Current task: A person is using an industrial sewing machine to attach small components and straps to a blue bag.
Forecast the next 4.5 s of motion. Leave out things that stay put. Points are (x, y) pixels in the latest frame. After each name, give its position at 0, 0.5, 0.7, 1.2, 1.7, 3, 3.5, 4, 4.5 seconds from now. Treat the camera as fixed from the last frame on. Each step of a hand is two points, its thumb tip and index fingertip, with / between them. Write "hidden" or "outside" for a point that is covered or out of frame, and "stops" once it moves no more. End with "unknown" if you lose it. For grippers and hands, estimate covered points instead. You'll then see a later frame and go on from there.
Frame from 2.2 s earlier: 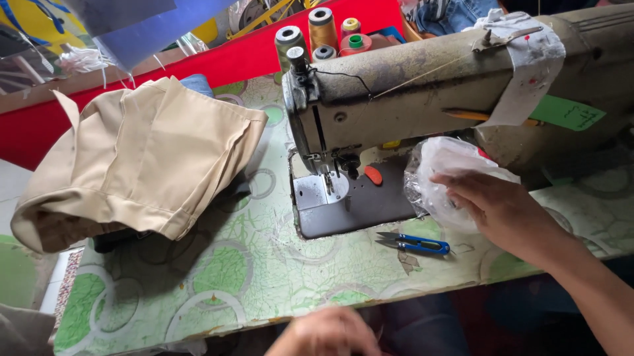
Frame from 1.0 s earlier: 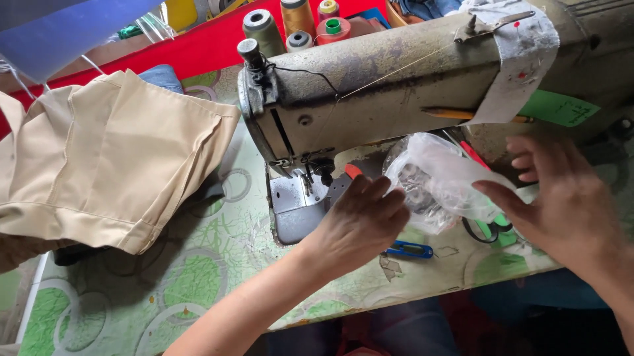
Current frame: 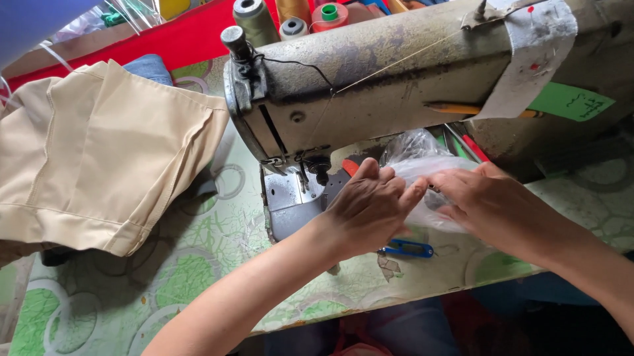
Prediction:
clear plastic bag of bobbins: (428, 180) (422, 191) (419, 190) (418, 191) (413, 187) (407, 187) (415, 189) stops
blue thread bobbin: hidden hidden hidden (445, 203) (425, 187) hidden hidden hidden hidden
black thread bobbin: hidden hidden hidden hidden hidden (408, 183) (413, 219) (316, 257) (281, 277)
left hand: (411, 231)/(415, 189) (398, 214)/(405, 217) (397, 222)/(412, 224) (409, 253)/(411, 225) (407, 255)/(395, 206) (412, 259)/(392, 219) (421, 232)/(402, 213) (315, 266)/(315, 253) (278, 286)/(284, 274)
right hand: (440, 216)/(429, 190) (436, 192)/(426, 180) (434, 203)/(432, 191) (442, 216)/(445, 203) (437, 202)/(412, 194) (419, 186)/(409, 188) (426, 214)/(415, 211) (402, 247)/(387, 240) (309, 310)/(303, 268)

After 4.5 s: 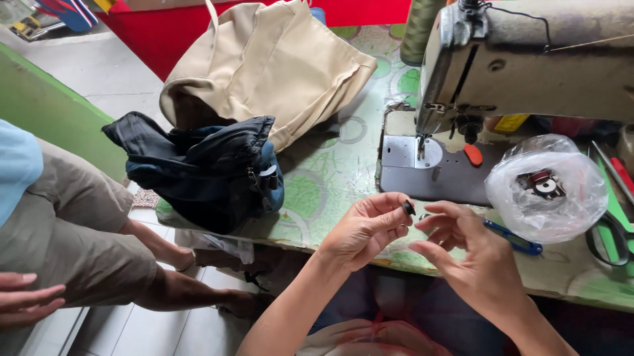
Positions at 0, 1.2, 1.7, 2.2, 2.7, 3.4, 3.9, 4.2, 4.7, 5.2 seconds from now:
clear plastic bag of bobbins: (547, 190) (547, 190) (546, 181) (557, 176) (560, 173) (539, 187) (537, 185) (546, 184) stops
blue thread bobbin: hidden hidden hidden hidden hidden hidden (551, 181) (582, 212) (511, 200) (487, 219)
black thread bobbin: (408, 208) (620, 197) hidden hidden hidden hidden hidden hidden hidden hidden
left hand: (404, 213)/(410, 207) (527, 252)/(532, 235) (502, 174)/(519, 172) (514, 165)/(550, 148) (516, 159)/(557, 142) (493, 184)/(539, 165) (493, 188)/(541, 168) (565, 217)/(569, 188) (509, 206)/(503, 196) (478, 224)/(474, 211)
right hand: (419, 246)/(426, 210) (618, 211)/(627, 199) (574, 196)/(558, 172) (581, 189)/(597, 155) (595, 182)/(584, 150) (550, 185)/(549, 171) (559, 191)/(552, 172) (578, 217)/(590, 209) (542, 231)/(533, 212) (484, 237)/(490, 215)

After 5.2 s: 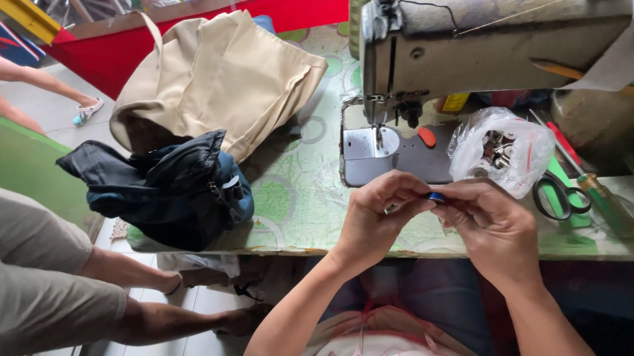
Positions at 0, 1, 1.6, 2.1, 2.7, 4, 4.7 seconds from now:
blue thread bobbin: (436, 197) (425, 208) hidden hidden (452, 246) (386, 264) hidden
metal bobbin case: (391, 208) (375, 192) (306, 246) (282, 311) (407, 258) (386, 264) (404, 285)
grey metal bobbin: (390, 204) (390, 204) (407, 207) hidden hidden hidden hidden
left hand: (427, 202)/(422, 191) (378, 200)/(380, 187) (306, 261)/(312, 240) (263, 329)/(281, 309) (401, 266)/(408, 249) (381, 265)/(387, 251) (393, 276)/(391, 272)
right hand: (438, 214)/(440, 192) (426, 202)/(419, 196) (406, 213)/(411, 199) (492, 160)/(510, 140) (449, 259)/(444, 237) (417, 257)/(413, 255) (414, 244)/(408, 244)

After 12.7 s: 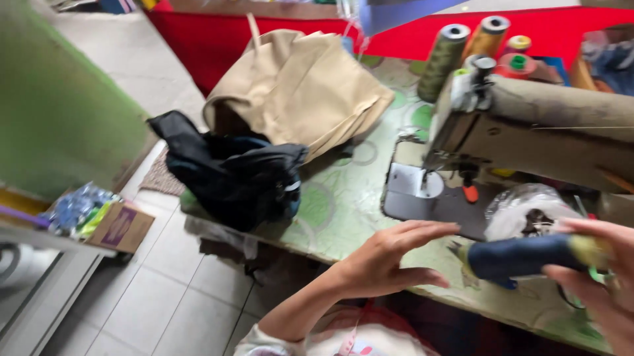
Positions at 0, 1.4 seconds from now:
navy thread cone with yellow core: (530, 256) (357, 163)
blue thread snips: (495, 280) (467, 255)
left hand: (438, 279)/(452, 238) (368, 182)/(354, 161)
right hand: (534, 261)/(550, 215) (485, 268)/(475, 251)

